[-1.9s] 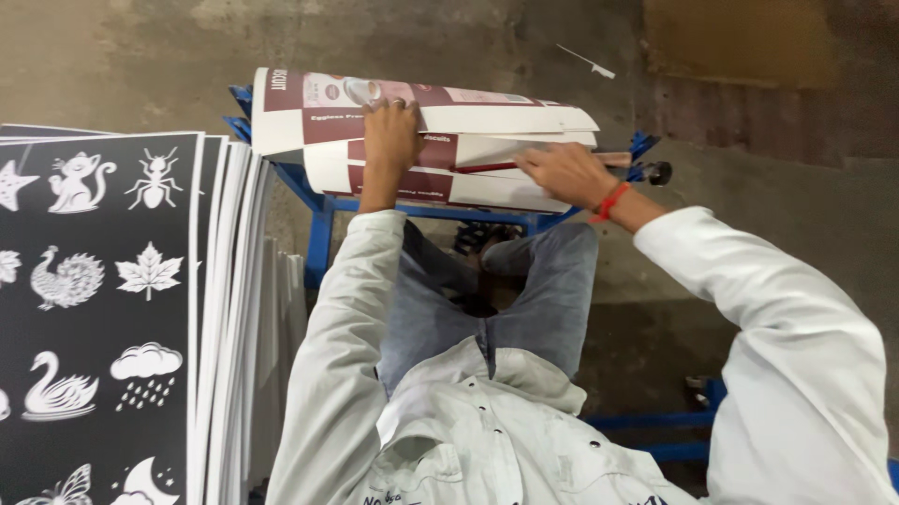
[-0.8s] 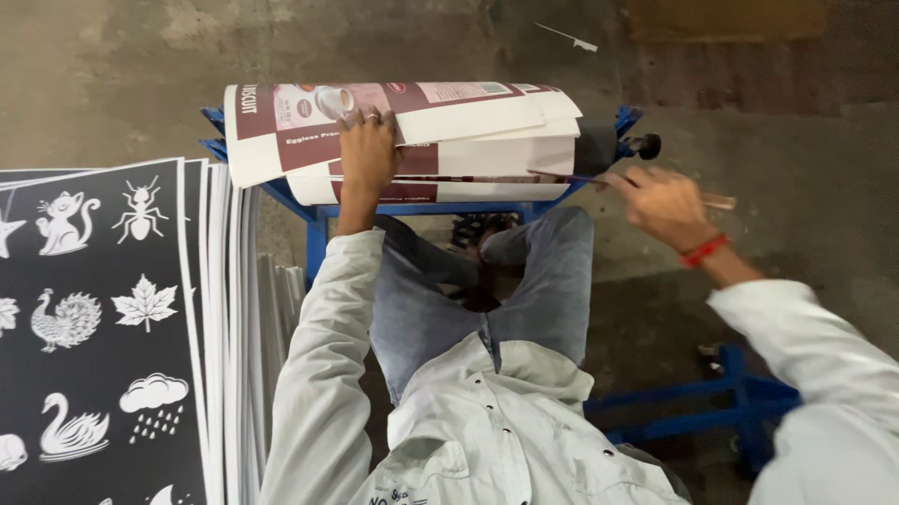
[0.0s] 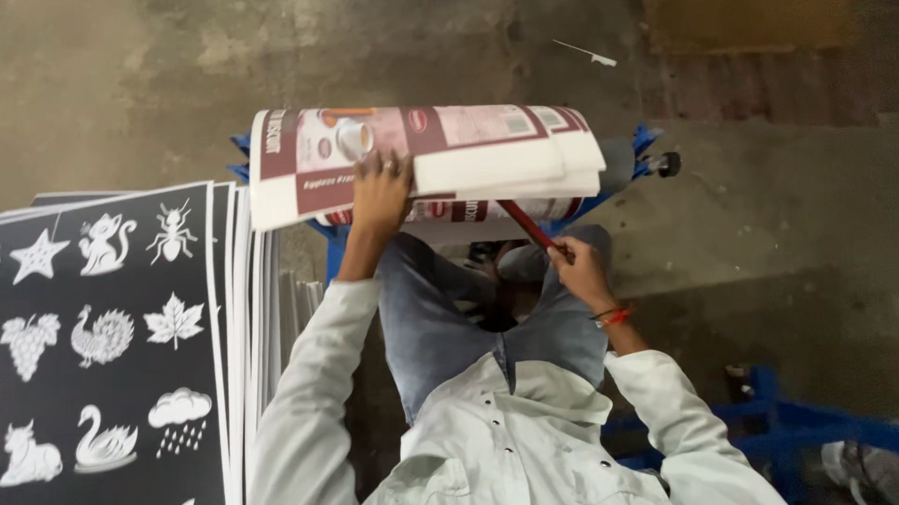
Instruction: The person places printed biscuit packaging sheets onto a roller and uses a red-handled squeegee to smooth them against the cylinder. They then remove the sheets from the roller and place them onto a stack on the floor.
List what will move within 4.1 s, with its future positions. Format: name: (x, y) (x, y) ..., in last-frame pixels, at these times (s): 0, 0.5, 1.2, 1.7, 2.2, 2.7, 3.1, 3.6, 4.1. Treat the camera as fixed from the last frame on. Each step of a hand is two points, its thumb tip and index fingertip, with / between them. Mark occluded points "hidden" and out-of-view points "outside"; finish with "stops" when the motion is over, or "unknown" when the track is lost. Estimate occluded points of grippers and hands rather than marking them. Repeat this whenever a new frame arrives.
red blade tool with wooden handle: (545, 241) (563, 240) (563, 219) (518, 225) (527, 241) (487, 228) (519, 224) (592, 211) (531, 214)
stack of printed biscuit packaging sheets: (421, 151) (423, 119) (440, 135) (436, 137) (439, 137) (441, 137) (461, 134) (446, 118) (444, 131)
roll of printed packaging on grey roller: (461, 208) (457, 187) (479, 193) (479, 193) (479, 193) (479, 193) (481, 183) (466, 185) (471, 194)
left hand: (411, 191)/(404, 152) (408, 113)/(401, 113) (424, 167)/(421, 132) (419, 173)/(418, 134) (416, 174)/(417, 134) (412, 171)/(419, 135) (427, 173)/(417, 128) (420, 131)/(419, 120) (429, 152)/(421, 128)
right hand: (548, 244)/(548, 241) (563, 227)/(560, 231) (556, 210)/(564, 207) (523, 206)/(540, 197) (518, 233)/(519, 232) (474, 202)/(475, 217) (517, 202)/(511, 221) (598, 198)/(585, 208) (537, 197)/(529, 200)

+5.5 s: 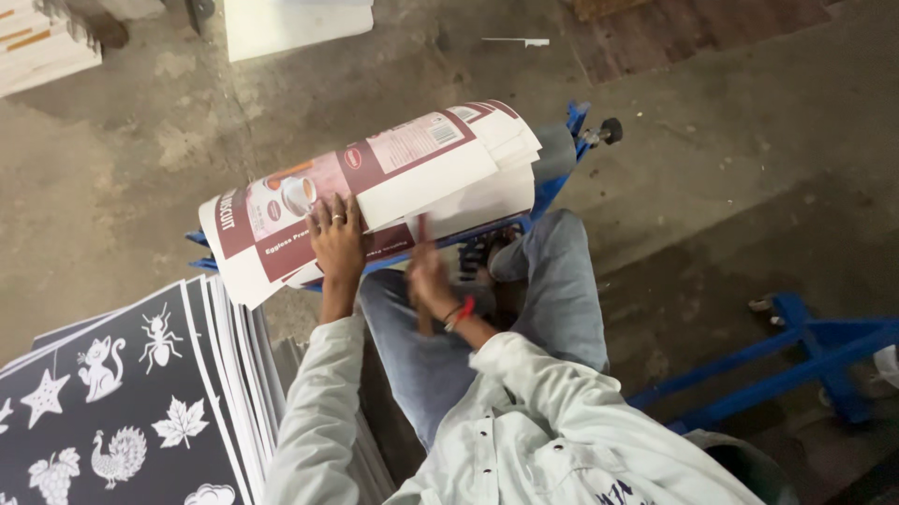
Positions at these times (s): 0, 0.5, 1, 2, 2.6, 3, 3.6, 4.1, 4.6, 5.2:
red blade tool with wooden handle: (423, 269) (430, 247) (531, 208) (521, 217) (511, 224) (548, 184) (540, 216) (542, 226) (572, 222) (532, 212)
stack of printed biscuit packaging sheets: (368, 180) (370, 173) (377, 182) (377, 188) (357, 201) (347, 211) (347, 204) stops
roll of printed packaging on grey roller: (410, 227) (407, 229) (415, 228) (397, 242) stops
left hand: (364, 229)/(348, 197) (355, 205)/(346, 185) (370, 211)/(351, 189) (371, 231)/(357, 195) (352, 240)/(340, 205) (345, 245)/(337, 220) (348, 238)/(337, 216) stops
right hand: (416, 247)/(411, 253) (428, 236)/(426, 251) (530, 195)/(523, 203) (514, 213)/(505, 219) (500, 223)/(509, 227) (535, 186)/(539, 180) (538, 217)/(542, 216) (542, 224)/(546, 223) (572, 219)/(575, 224) (531, 210)/(540, 210)

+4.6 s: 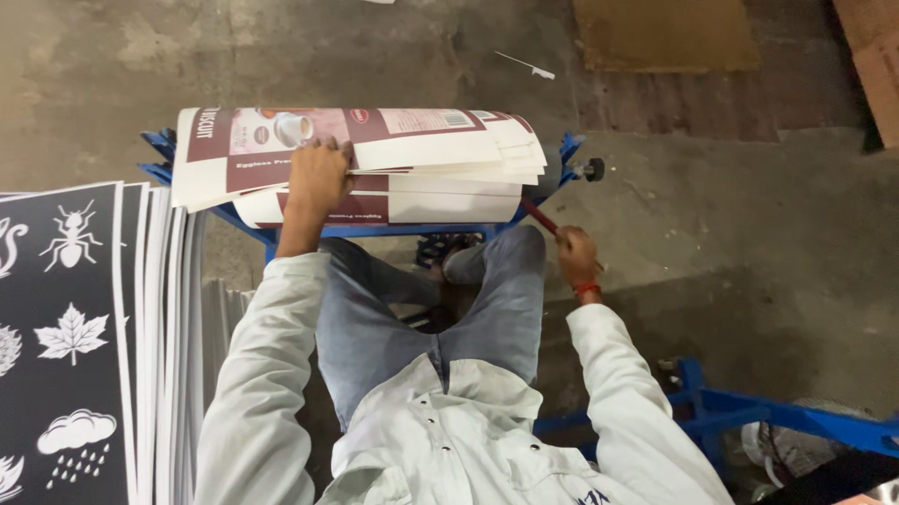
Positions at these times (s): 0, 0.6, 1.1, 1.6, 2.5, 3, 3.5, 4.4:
red blade tool with wooden handle: (558, 234) (525, 214) (504, 299) (445, 366) stops
stack of printed biscuit packaging sheets: (357, 144) (360, 146) (357, 148) (363, 147) (373, 163) (379, 186) (397, 210) (396, 206)
left hand: (350, 177)/(343, 154) (351, 179)/(344, 156) (347, 178)/(343, 158) (353, 180)/(344, 156) (355, 207)/(353, 164) (352, 273)/(361, 237) (217, 212)/(195, 213) (135, 289)/(219, 260)
right hand: (559, 232)/(559, 238) (526, 212)/(532, 215) (502, 302)/(512, 299) (440, 241)/(440, 213) (569, 186)/(523, 182) (517, 241)/(511, 225) (552, 229)/(535, 220) (509, 230)/(504, 220)

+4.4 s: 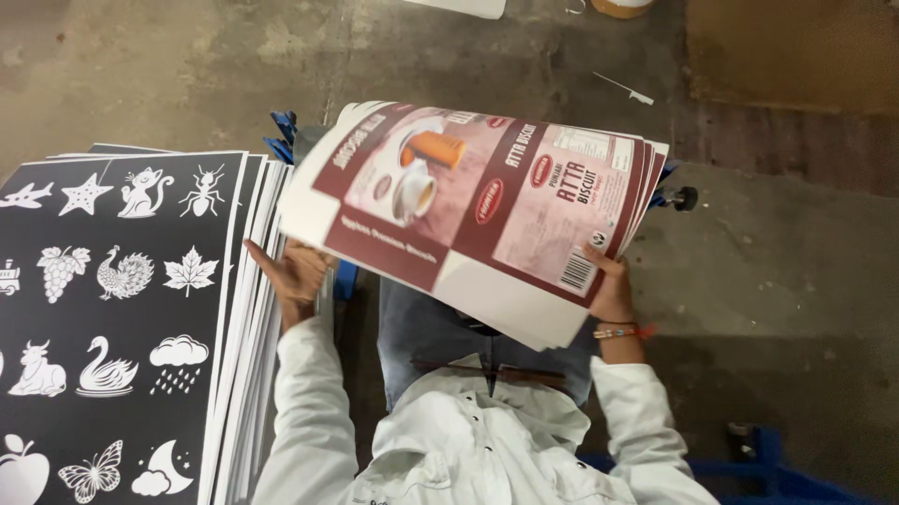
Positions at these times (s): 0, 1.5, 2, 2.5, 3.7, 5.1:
stack of printed biscuit packaging sheets: (478, 208) (478, 233) (499, 204) (522, 231) (523, 226) (468, 118)
left hand: (245, 248)/(315, 233) (359, 264)/(369, 258) (359, 231)/(343, 212) (367, 162)/(383, 148) (384, 225)/(380, 162) (465, 248)/(481, 236)
right hand: (586, 247)/(582, 236) (608, 219)/(617, 224) (667, 221)/(673, 222) (721, 215)/(687, 191) (657, 247)/(665, 200) unknown

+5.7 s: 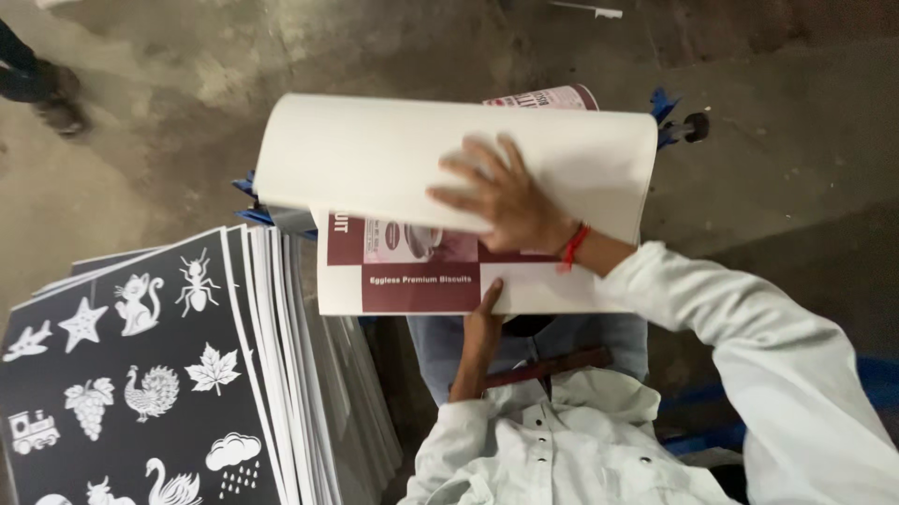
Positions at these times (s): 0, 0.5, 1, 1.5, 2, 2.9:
stack of printed biscuit packaging sheets: (471, 203) (457, 187) (539, 175) (502, 179) (520, 198) (468, 171)
left hand: (496, 286)/(503, 287) (478, 279)/(478, 274) (518, 154)/(453, 102) (339, 168)/(340, 153) (354, 267)/(351, 254) (358, 276)/(350, 263)
right hand: (481, 232)/(436, 193) (506, 111)/(471, 65) (602, 208)/(586, 198) (632, 212)/(633, 198) (665, 235)/(678, 219) (607, 258)/(627, 248)

